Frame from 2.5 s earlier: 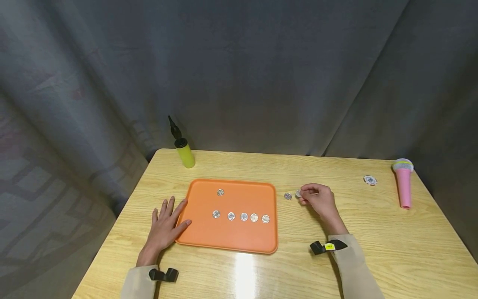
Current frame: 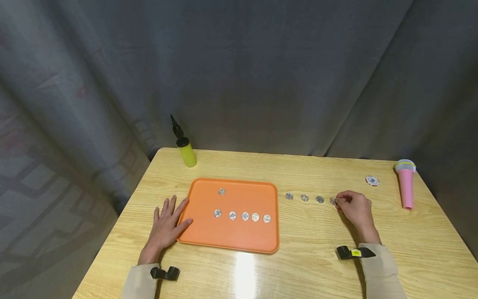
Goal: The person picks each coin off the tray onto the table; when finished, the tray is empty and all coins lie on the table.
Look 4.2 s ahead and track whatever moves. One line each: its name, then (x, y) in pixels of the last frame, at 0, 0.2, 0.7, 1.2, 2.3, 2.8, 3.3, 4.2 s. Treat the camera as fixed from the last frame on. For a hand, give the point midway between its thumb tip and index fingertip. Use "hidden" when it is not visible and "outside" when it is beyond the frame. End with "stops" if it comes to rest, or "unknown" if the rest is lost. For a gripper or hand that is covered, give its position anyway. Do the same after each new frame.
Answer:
right hand: (342, 200) (343, 198) (321, 194) (294, 193) (253, 196) (240, 196) (228, 192) (220, 192)

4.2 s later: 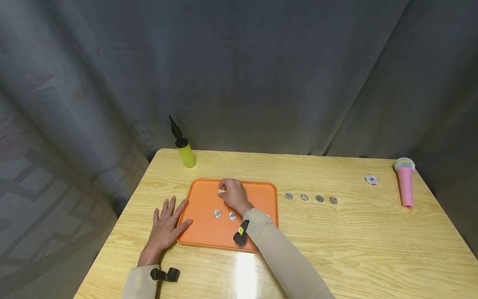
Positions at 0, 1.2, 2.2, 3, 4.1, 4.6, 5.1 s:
silver coin: (222, 192) (228, 194) (245, 192) (269, 190) (302, 193) (318, 195) (337, 197)
right hand: (219, 193) (227, 194) (246, 190) (274, 189) (309, 191) (327, 192) (344, 197)

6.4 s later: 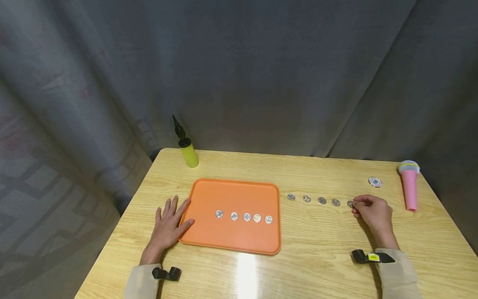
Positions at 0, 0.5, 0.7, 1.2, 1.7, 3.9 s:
right hand: (359, 203) (354, 196) (347, 195) (325, 200) (299, 206) (268, 224)

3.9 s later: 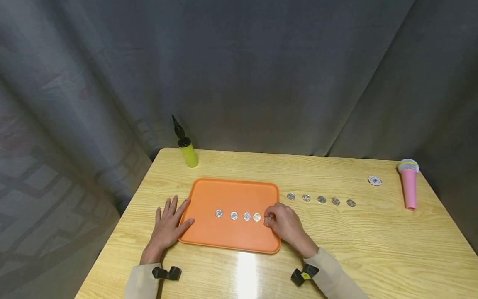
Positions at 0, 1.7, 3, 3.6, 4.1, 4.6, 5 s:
silver coin: (268, 219) (289, 215) (292, 208) stops
right hand: (268, 223) (294, 214) (298, 208) (298, 207) (294, 204) (284, 206) (274, 209)

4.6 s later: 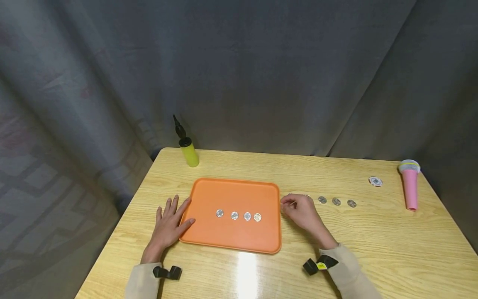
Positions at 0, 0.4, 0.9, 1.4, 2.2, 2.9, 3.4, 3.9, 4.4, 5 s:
silver coin: (258, 217) (258, 217) (258, 217) (257, 216) (257, 217) (257, 216) (257, 216) (263, 214) (273, 212) (290, 211)
right hand: (285, 206) (275, 209) (265, 213) (258, 218) (256, 220) (258, 220) (258, 219) (266, 214) (276, 211) (295, 210)

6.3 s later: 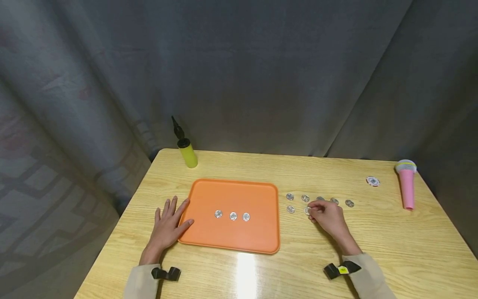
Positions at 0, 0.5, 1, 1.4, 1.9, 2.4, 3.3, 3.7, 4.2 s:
right hand: (313, 211) (313, 210) (310, 206) (295, 204) (278, 206) (264, 210) (246, 216) (244, 219) (244, 220)

